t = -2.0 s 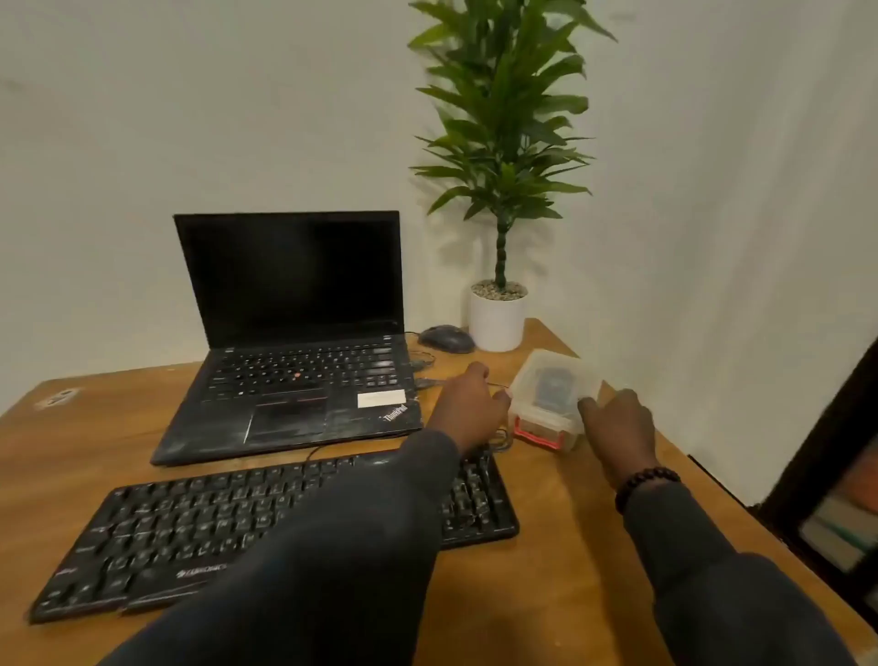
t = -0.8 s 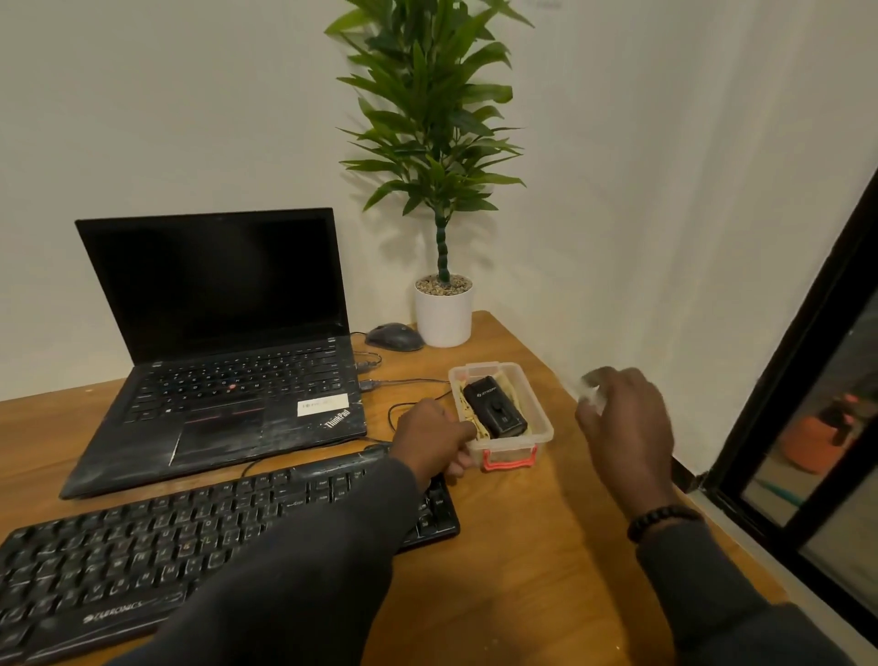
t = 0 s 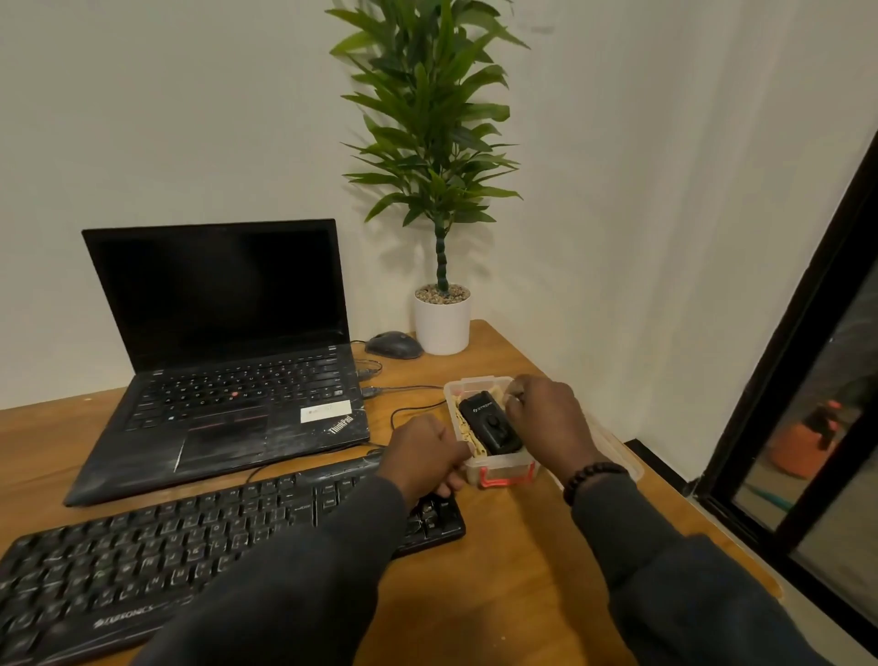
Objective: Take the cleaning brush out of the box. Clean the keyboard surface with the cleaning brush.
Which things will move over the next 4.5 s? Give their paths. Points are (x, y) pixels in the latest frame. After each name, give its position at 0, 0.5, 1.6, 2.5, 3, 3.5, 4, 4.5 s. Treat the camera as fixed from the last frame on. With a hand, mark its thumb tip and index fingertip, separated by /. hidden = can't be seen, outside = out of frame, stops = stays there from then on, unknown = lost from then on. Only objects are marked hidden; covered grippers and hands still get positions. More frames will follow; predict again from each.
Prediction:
black cleaning brush: (490, 422) (466, 405) (388, 428) (269, 456) outside outside outside outside
left hand: (469, 446)/(460, 451) (470, 445)/(458, 445) (439, 460)/(422, 396) (153, 507)/(126, 462) outside outside outside outside
right hand: (512, 392)/(508, 393) (468, 427)/(483, 393) (417, 434)/(437, 416) (337, 442)/(377, 374) (114, 517)/(138, 413) (6, 512)/(4, 421) outside outside

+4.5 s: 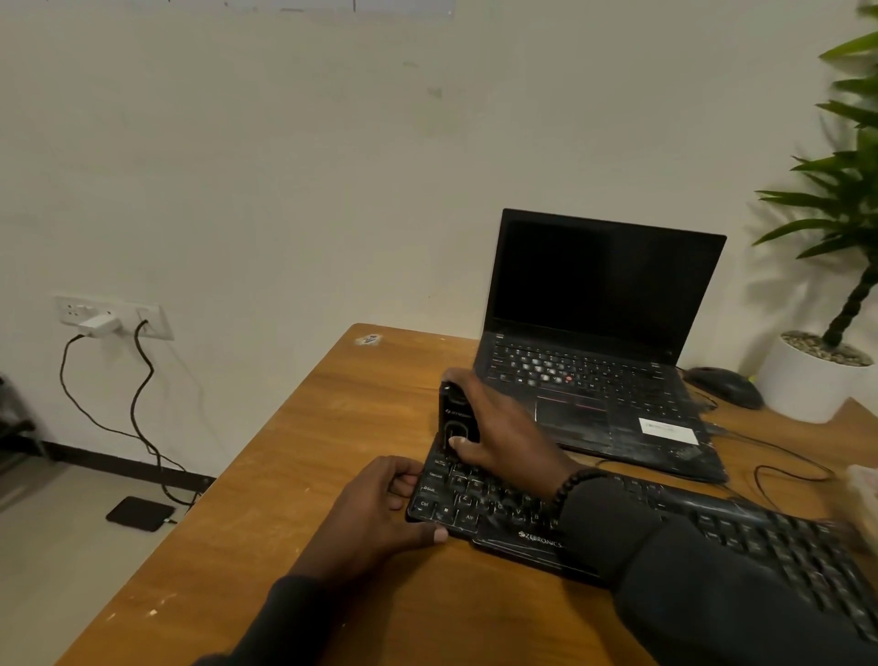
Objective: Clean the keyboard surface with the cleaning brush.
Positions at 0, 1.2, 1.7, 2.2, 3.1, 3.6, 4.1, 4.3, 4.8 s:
black cleaning brush: (457, 419) (475, 425) (474, 418) (433, 469) (427, 454) (475, 417) (425, 465) (434, 462) (410, 475)
left hand: (450, 532)/(423, 464) (447, 524)/(426, 465) (446, 524)/(425, 464) (450, 524)/(427, 470) (446, 516)/(420, 463) (449, 511)/(422, 461) stops
right hand: (450, 442)/(444, 377) (464, 442)/(479, 374) (465, 433)/(464, 367) (425, 483)/(411, 417) (421, 468)/(399, 408) (462, 435)/(463, 377) (420, 477)/(404, 415) (425, 472)/(411, 412) (411, 482)/(371, 439)

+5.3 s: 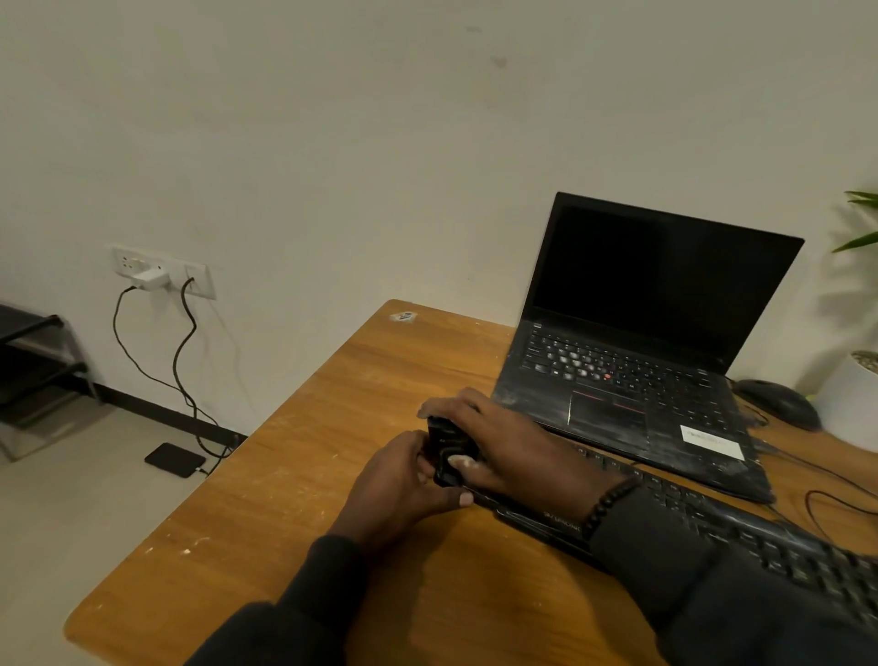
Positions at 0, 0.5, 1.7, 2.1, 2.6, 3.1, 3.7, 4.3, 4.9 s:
black cleaning brush: (449, 448) (535, 388) (525, 460) (527, 455) (570, 443) (561, 454) (576, 463) (571, 447) (541, 464)
left hand: (472, 491)/(444, 452) (489, 508)/(452, 405) (480, 562)/(486, 428) (482, 560)/(477, 426) stops
right hand: (449, 460)/(418, 407) (522, 400)/(530, 342) (515, 473)/(504, 410) (518, 471)/(507, 406) (563, 450)/(575, 405) (560, 457)/(563, 440) (570, 465)/(562, 439) (561, 455)/(555, 427) (539, 476)/(530, 446)

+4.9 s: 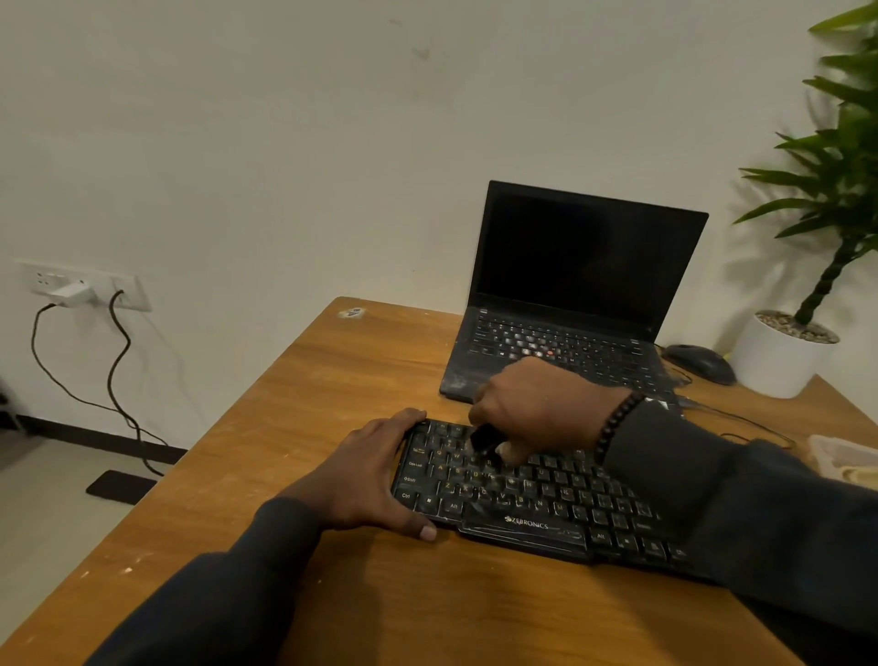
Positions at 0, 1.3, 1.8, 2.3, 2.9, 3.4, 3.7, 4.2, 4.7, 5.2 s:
black cleaning brush: (487, 439) (498, 432) (486, 474) (476, 444) (465, 454) (538, 405) (547, 416) (468, 417) (477, 412) (461, 455)
right hand: (486, 451)/(476, 424) (493, 450)/(492, 425) (486, 486)/(476, 457) (479, 461)/(466, 428) (469, 476)/(459, 439) (520, 401)/(516, 379) (531, 405)/(528, 411) (469, 425)/(461, 400) (470, 427)/(455, 398) (462, 456)/(462, 434)

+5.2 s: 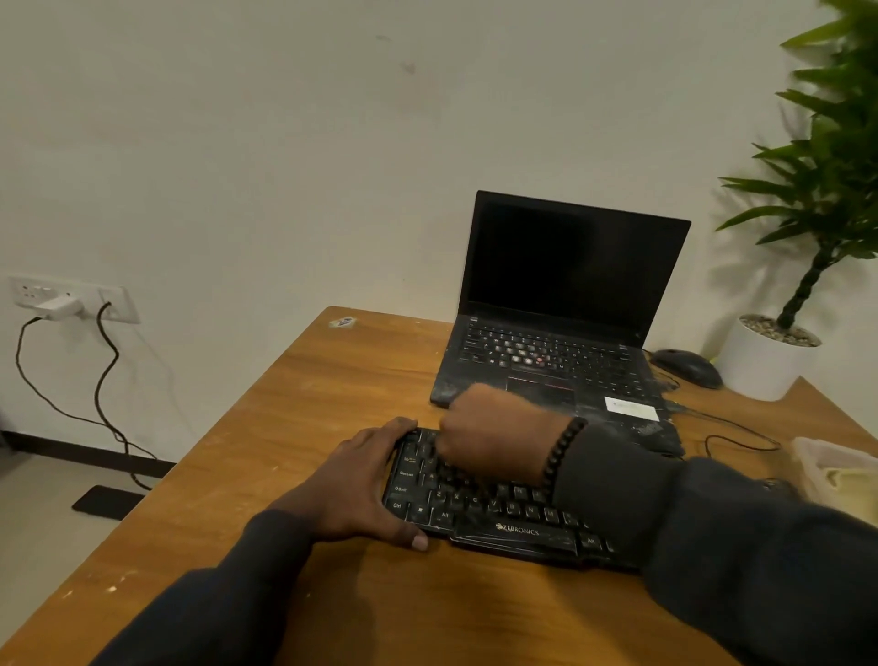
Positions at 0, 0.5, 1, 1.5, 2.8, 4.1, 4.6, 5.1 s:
black cleaning brush: (451, 464) (481, 468) (487, 466) (508, 441) (493, 501) (458, 489) (434, 509) (454, 499)
right hand: (452, 465)/(452, 443) (481, 483)/(467, 453) (489, 476)/(475, 448) (506, 456)/(496, 428) (486, 511)/(486, 489) (451, 516)/(456, 480) (433, 532)/(430, 490) (450, 510)/(443, 476)

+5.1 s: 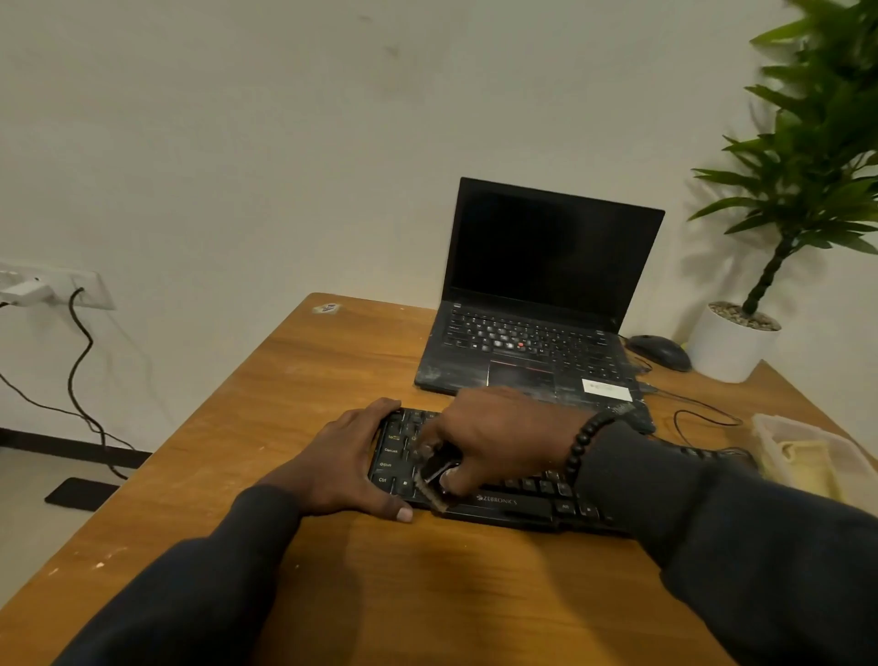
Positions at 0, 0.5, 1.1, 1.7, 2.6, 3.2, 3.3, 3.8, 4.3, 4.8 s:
black cleaning brush: (438, 472) (486, 398) (497, 419) (492, 428) (492, 427) (500, 431) (495, 456) (479, 466) (501, 440) (441, 427)
right hand: (434, 482)/(427, 451) (487, 410)/(478, 387) (498, 431)/(488, 409) (490, 439)/(478, 418) (492, 439)/(478, 416) (502, 438)/(488, 411) (494, 462)/(478, 435) (476, 472)/(465, 443) (496, 459)/(481, 430) (432, 440)/(427, 414)

